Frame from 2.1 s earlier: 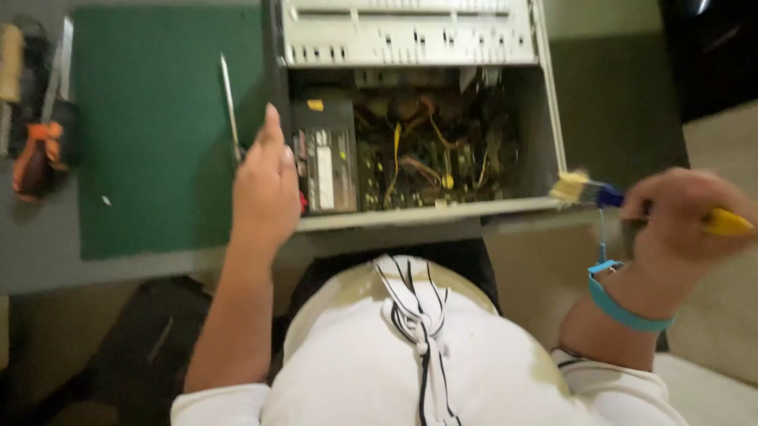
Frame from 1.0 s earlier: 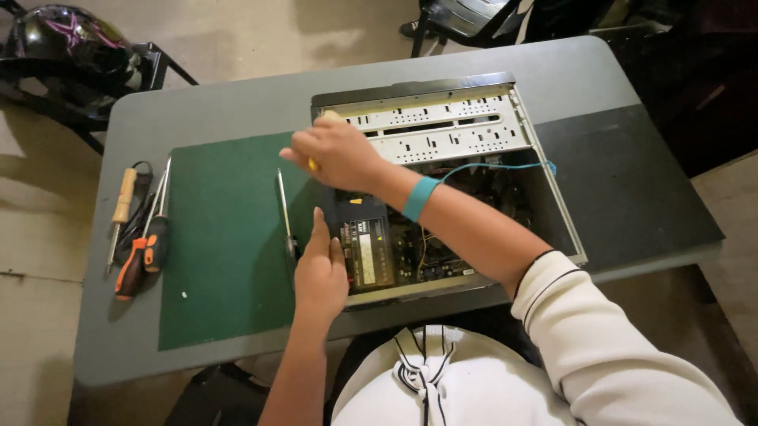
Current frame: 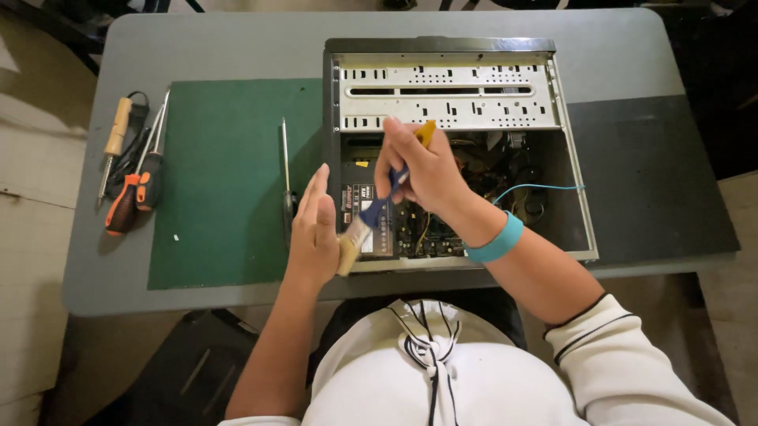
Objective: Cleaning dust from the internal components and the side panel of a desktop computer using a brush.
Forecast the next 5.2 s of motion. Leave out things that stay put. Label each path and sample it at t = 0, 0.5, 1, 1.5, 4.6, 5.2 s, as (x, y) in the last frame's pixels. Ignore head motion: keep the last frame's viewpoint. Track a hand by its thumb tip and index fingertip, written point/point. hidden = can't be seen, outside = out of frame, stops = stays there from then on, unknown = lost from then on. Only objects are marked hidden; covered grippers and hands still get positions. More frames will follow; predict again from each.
blue and yellow paintbrush: (387, 193) (392, 173) (387, 194) (416, 70) (626, 182) (619, 319)
left hand: (323, 199)/(324, 167) (334, 199)/(328, 168) (337, 198)/(328, 168) (346, 196)/(324, 167) (435, 268)/(438, 235) (451, 267)/(430, 255)
right hand: (391, 115)/(396, 171) (402, 111)/(401, 156) (379, 133)/(383, 172) (430, 64)/(431, 61) (682, 190)/(636, 170) (669, 352)/(642, 332)

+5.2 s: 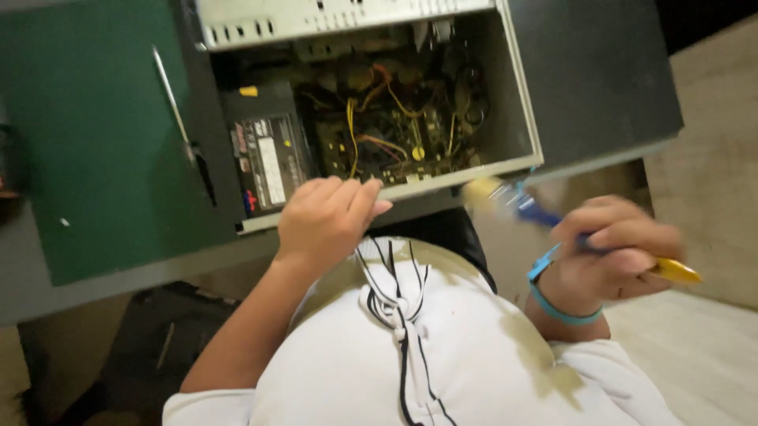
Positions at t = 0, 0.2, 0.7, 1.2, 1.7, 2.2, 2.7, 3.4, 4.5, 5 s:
blue and yellow paintbrush: (574, 232) (613, 198) (618, 207) (572, 231) (552, 239) (446, 239) (409, 227) (647, 175) hidden (558, 210)
black vented computer side panel: (583, 73) (583, 73) (583, 73) (583, 73) (583, 73) (583, 73) (583, 73) (583, 73) hidden outside
left hand: (390, 204)/(368, 193) (387, 202)/(370, 189) (388, 203)/(368, 195) (388, 199)/(373, 181) (391, 197)/(375, 178) (205, 163)/(207, 136) (247, 169)/(197, 125) (243, 175)/(190, 131) (356, 50)/(360, 4) outside
right hand: (626, 260)/(598, 240) (629, 175)/(638, 202) (645, 182)/(642, 232) (583, 210)/(584, 249) (581, 239)/(593, 243) (457, 282)/(460, 259) (386, 246)/(409, 245) (694, 120)/(692, 128) unknown

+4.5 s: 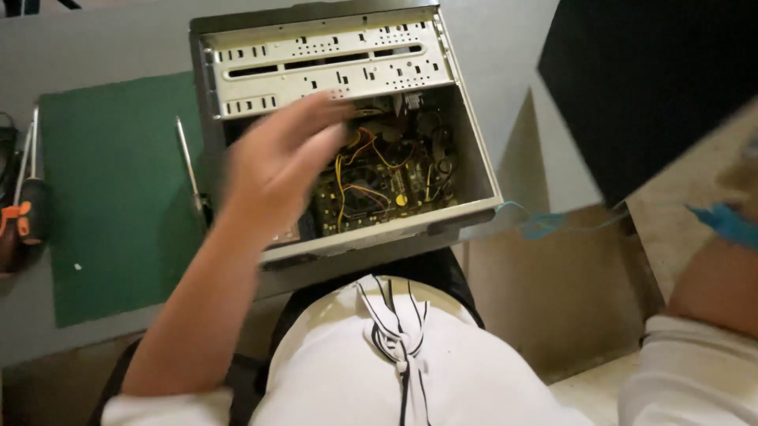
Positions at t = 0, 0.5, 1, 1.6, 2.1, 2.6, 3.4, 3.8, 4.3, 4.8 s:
blue and yellow paintbrush: hidden (508, 244) (701, 38) (473, 58) (414, 219) (583, 242) (565, 164) (571, 167) (444, 226) (424, 269)
black vented computer side panel: hidden (442, 43) (359, 35) (378, 76) (345, 47) (309, 25) (321, 52) (375, 81) (449, 107) (420, 114)
left hand: (335, 124)/(342, 90) (367, 73)/(363, 51) (203, 79)/(213, 72) (233, 126)/(259, 141) (137, 95)/(182, 55) (180, 97)/(213, 78) (227, 119)/(252, 100) (254, 125)/(277, 112) (296, 143)/(325, 142) (307, 165)/(319, 187)

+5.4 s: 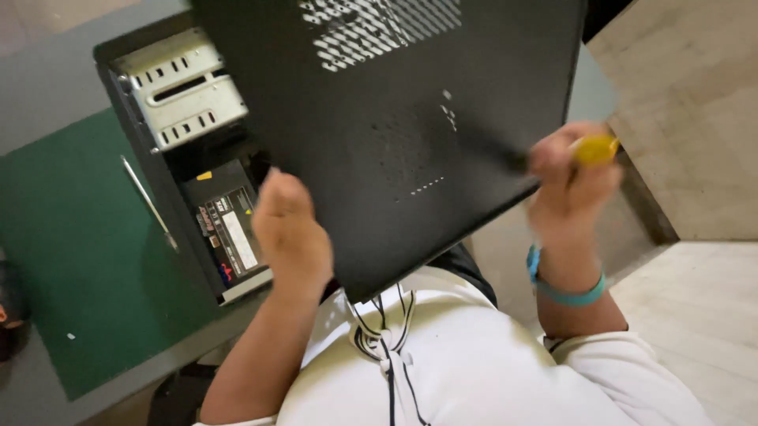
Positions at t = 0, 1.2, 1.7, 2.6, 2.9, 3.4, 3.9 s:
blue and yellow paintbrush: (564, 156) (647, 56) (478, 171) (447, 254) (526, 166) (442, 220) (595, 57)
black vented computer side panel: (403, 95) (466, 105) (492, 112) (362, 75) (372, 90) (392, 85) (390, 87)
left hand: (284, 192)/(299, 186) (341, 192)/(346, 218) (374, 207)/(392, 178) (266, 165)/(278, 208) (276, 169)/(285, 212) (281, 179)/(292, 219) (282, 189)/(290, 226)
right hand: (559, 140)/(552, 156) (618, 89)/(617, 73) (507, 252)/(499, 229) (445, 260)/(455, 280) (491, 161)/(515, 191) (416, 217)/(447, 243) (587, 41)/(582, 38)

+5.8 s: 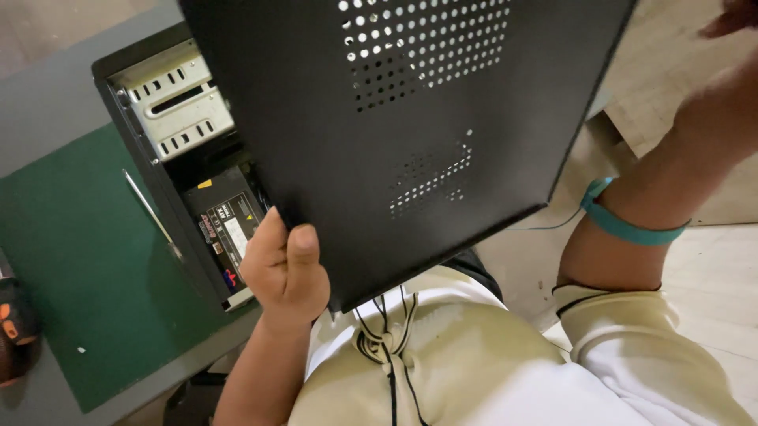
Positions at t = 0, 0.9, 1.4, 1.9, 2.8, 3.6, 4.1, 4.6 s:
blue and yellow paintbrush: hidden (531, 181) (410, 192) (403, 203) (393, 221) (445, 223) (572, 81) (429, 221)
black vented computer side panel: (415, 106) (322, 74) (342, 68) (382, 93) (361, 65) (336, 75) (293, 84) (326, 74)
left hand: (293, 235)/(308, 238) (216, 201)/(242, 241) (236, 194)/(261, 227) (294, 233)/(303, 187) (247, 196)/(263, 188) (224, 191)/(246, 224) (193, 204)/(225, 243) (225, 201)/(250, 243)

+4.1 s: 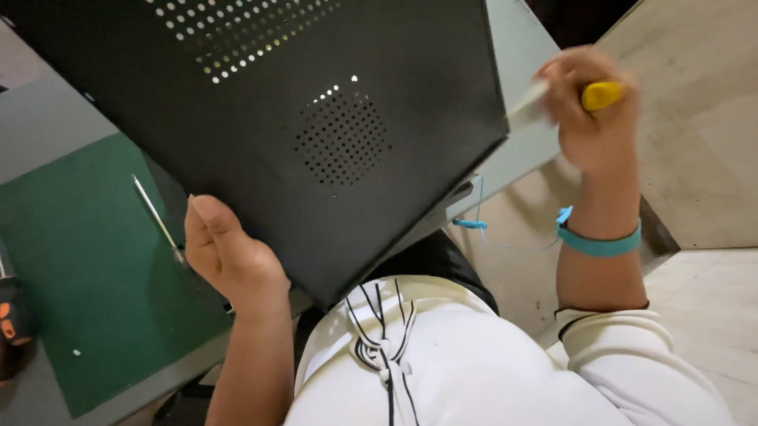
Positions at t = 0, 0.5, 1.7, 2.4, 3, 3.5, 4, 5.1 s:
blue and yellow paintbrush: (564, 101) (426, 224) (616, 110) (469, 206) (563, 139) (555, 137) (498, 196) (591, 114)
black vented computer side panel: (302, 95) (333, 86) (468, 133) (413, 111) (400, 127) (396, 128) (372, 113) (275, 110)
left hand: (202, 202)/(229, 242) (232, 201)/(253, 243) (358, 243)/(364, 203) (305, 211)/(312, 240) (304, 220)/(298, 234) (287, 214)/(306, 217) (262, 205)/(258, 197) (151, 210)/(187, 222)
right hand: (556, 67)/(553, 102) (461, 246)/(432, 249) (636, 138)/(594, 136) (513, 239)/(480, 250) (574, 131)/(555, 174) (564, 142)/(537, 175) (516, 217)/(490, 227) (596, 88)/(576, 110)

